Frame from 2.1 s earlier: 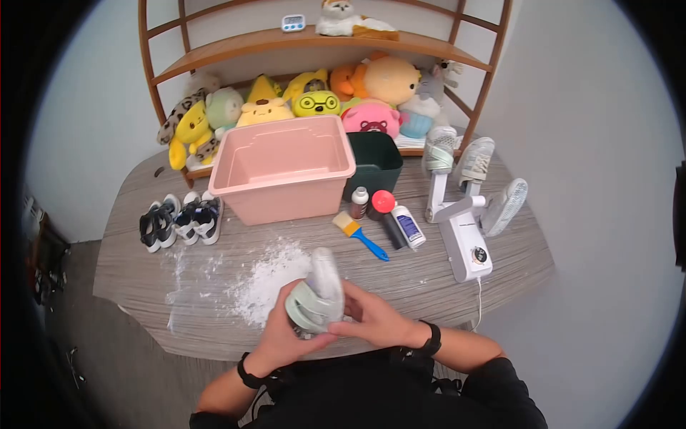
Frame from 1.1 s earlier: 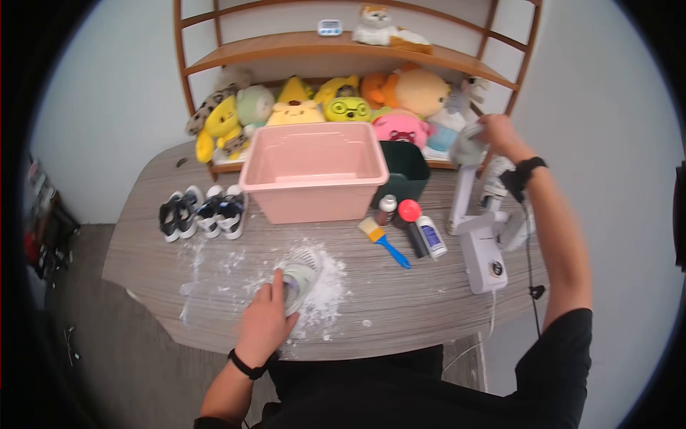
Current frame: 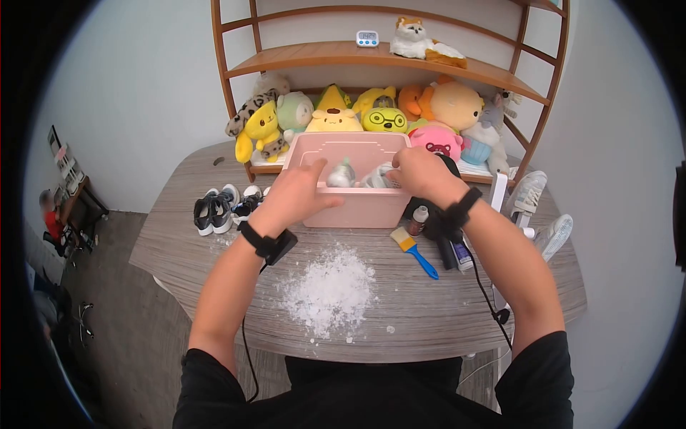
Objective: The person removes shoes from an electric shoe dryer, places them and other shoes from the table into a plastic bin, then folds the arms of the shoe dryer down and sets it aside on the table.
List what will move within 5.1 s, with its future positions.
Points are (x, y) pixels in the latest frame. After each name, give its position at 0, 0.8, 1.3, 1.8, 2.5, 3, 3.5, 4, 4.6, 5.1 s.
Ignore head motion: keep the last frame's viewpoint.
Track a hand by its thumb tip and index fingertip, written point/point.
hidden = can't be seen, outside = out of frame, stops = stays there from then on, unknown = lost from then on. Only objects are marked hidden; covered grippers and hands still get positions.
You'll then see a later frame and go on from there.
white and mint green sneaker: (378, 176) (396, 185) stops
pair of black sneakers with white soles: (215, 210) (216, 209) (219, 213) (234, 243) (207, 214) (283, 193) (338, 181) stops
pair of white sneakers with black straps: (250, 203) (250, 203) (250, 203) (276, 218) (277, 221) (356, 163) (370, 163) stops
white lace-up sneaker: (553, 237) (553, 237) (553, 237) (553, 237) (553, 237) (553, 237) (557, 235) (560, 233) (481, 244) (314, 152)
left hand: (336, 201)/(322, 166) (228, 241)/(224, 206) (234, 238)/(224, 221) (252, 280)/(241, 261) (230, 259)/(206, 240) (337, 183)/(327, 178) (337, 198)/(316, 196) (338, 213)/(316, 193) (429, 295)/(436, 186) (317, 175)/(299, 139)
right hand: (389, 177)/(400, 169) (401, 200)/(396, 198) (320, 253)/(311, 235) (269, 257)/(268, 229) (306, 264)/(305, 243) (367, 175)/(370, 163) (510, 193)/(517, 163) (552, 235)/(566, 229) (484, 281)/(516, 200) (523, 161)/(537, 142)

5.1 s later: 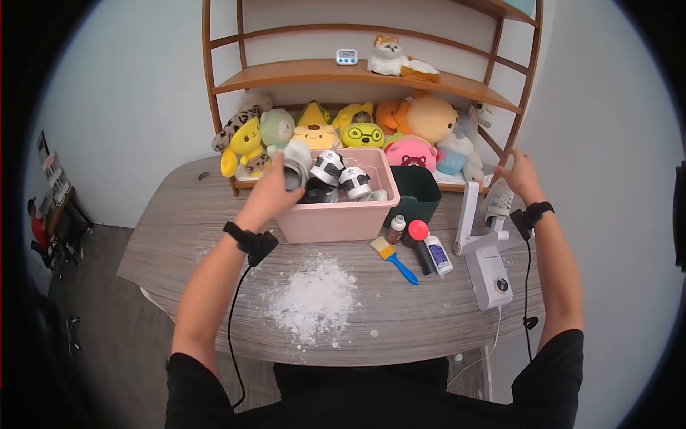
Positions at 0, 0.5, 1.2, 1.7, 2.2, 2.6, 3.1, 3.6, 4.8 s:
white lace-up sneaker: (296, 166) (298, 179) (161, 208) stops
white lace-up sneaker: (497, 201) (503, 181) (339, 185) (305, 165) (142, 190) stops
pink plastic bin: (334, 195) (334, 195) (334, 195) (334, 195) (331, 196) (282, 220) (170, 213) (178, 188) (176, 188)
left hand: (299, 188)/(282, 154) (303, 192)/(292, 176) (348, 220)/(317, 159) (317, 179)/(298, 153) (303, 228)/(303, 211) (255, 257)/(248, 243) (158, 240)/(150, 232) (169, 217)/(166, 214) (176, 228)/(174, 221)
right hand: (495, 168)/(508, 149) (503, 173)/(514, 159) (394, 271)/(408, 195) (404, 274)/(410, 235) (399, 281)/(404, 251) (429, 308)/(433, 285) (422, 320)/(426, 302) (414, 328)/(416, 307) (410, 334)/(414, 313)

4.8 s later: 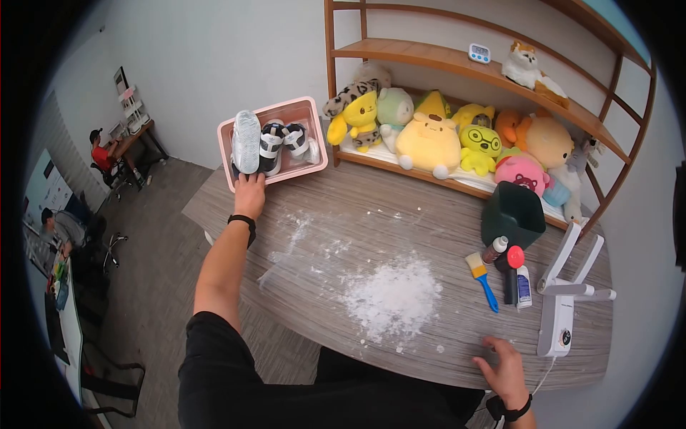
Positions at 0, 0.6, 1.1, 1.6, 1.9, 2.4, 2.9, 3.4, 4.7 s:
pair of white sneakers with black straps: (283, 139) (283, 139) (283, 139) (283, 139) (283, 139) (315, 206) (296, 205) stops
white lace-up sneaker: (245, 142) (245, 142) (245, 142) (245, 142) (272, 219) (261, 222) stops
white electric shoe dryer: (557, 311) (557, 311) (557, 311) (557, 311) (557, 311) (557, 311) (556, 317) (503, 341) (473, 347)
left hand: (262, 183)/(261, 176) (263, 183)/(259, 175) (271, 202)/(263, 198) (273, 224)/(254, 189) (285, 240)/(261, 199) (308, 229)/(316, 206) (386, 295)/(400, 265) (431, 362)/(435, 294) (375, 313)/(431, 339)
right hand: (475, 362)/(487, 342) (473, 361)/(485, 341) (471, 362)/(484, 343) (458, 370)/(468, 351) (454, 367)/(464, 348) (533, 352)/(548, 341) (550, 336)/(576, 323) (503, 388)/(542, 352) (487, 370)/(455, 340)

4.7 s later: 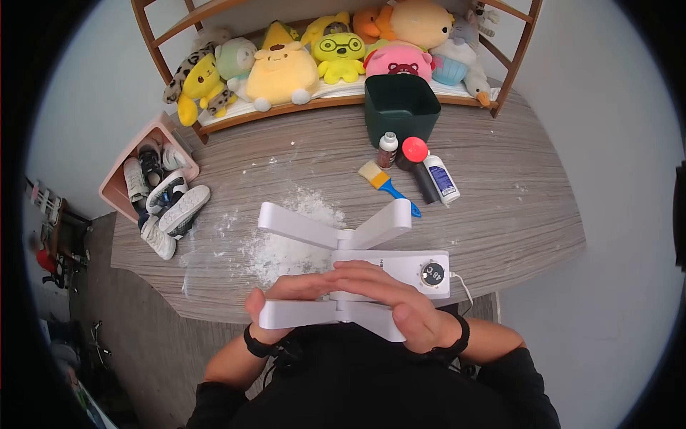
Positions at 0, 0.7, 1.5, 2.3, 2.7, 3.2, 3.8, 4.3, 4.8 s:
white electric shoe dryer: (386, 275) (397, 272) (382, 270) (379, 273) (381, 271) (370, 271) (378, 271) (382, 270) (383, 263)
left hand: (237, 284)/(338, 280) (297, 300)/(364, 283) (286, 302)/(359, 315) (253, 171)/(322, 185) (271, 171)/(335, 180) (290, 172)/(331, 173) (267, 173)/(324, 217) (269, 183)/(317, 228) (397, 165)/(392, 211)
right hand: (393, 311)/(336, 284) (320, 320)/(293, 276) (424, 278)/(430, 247) (371, 152)/(341, 148) (338, 166)/(326, 162) (255, 192)/(272, 166) (408, 270)/(396, 213) (416, 295)/(426, 232) (414, 291)/(428, 232)

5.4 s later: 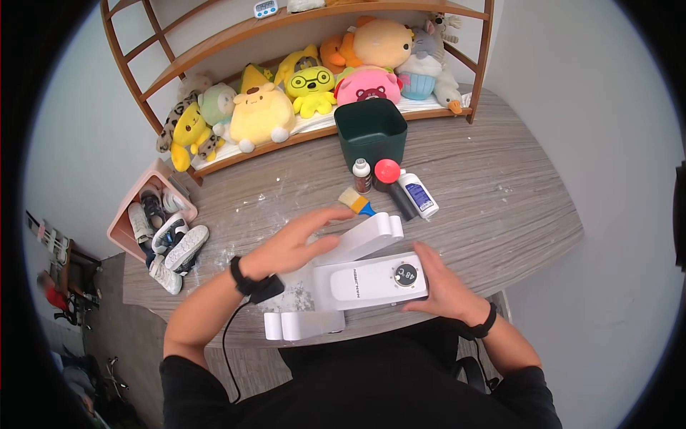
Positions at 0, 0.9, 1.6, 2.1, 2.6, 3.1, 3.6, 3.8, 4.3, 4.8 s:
left hand: (337, 241)/(351, 213) (350, 260)/(388, 239) (357, 245)/(398, 249) (293, 273)/(302, 247) (338, 333)/(310, 313) (354, 331)/(324, 309) (358, 327)/(343, 303) (365, 332)/(362, 300) (399, 330)/(410, 275) (401, 332)/(415, 274)
right hand: (404, 306)/(414, 243) (414, 305)/(422, 246) (413, 302)/(413, 235) (413, 301)/(413, 235) (410, 302)/(412, 234) (412, 300)/(414, 232) (410, 299)/(410, 233) (410, 299)/(411, 233) (425, 299)/(410, 232) (433, 316)/(414, 235)

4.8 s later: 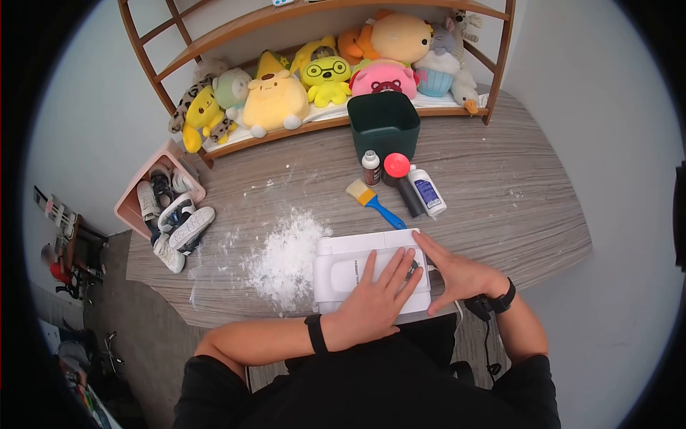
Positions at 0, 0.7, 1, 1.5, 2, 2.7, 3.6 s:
white electric shoe dryer: (372, 276) (372, 276) (368, 284) (351, 283) (324, 231) (354, 269) (256, 189)
left hand: (396, 330)/(416, 273) (346, 288)/(339, 245) (340, 295)/(340, 257) (309, 309)/(331, 266) (290, 279)/(323, 238) (320, 321)/(298, 272) (259, 264)/(237, 223)
right hand: (430, 317)/(418, 232) (414, 321)/(434, 261) (409, 325)/(423, 265) (397, 311)/(404, 251) (347, 302)/(336, 281) (403, 329)/(429, 319) (375, 346)/(382, 332)

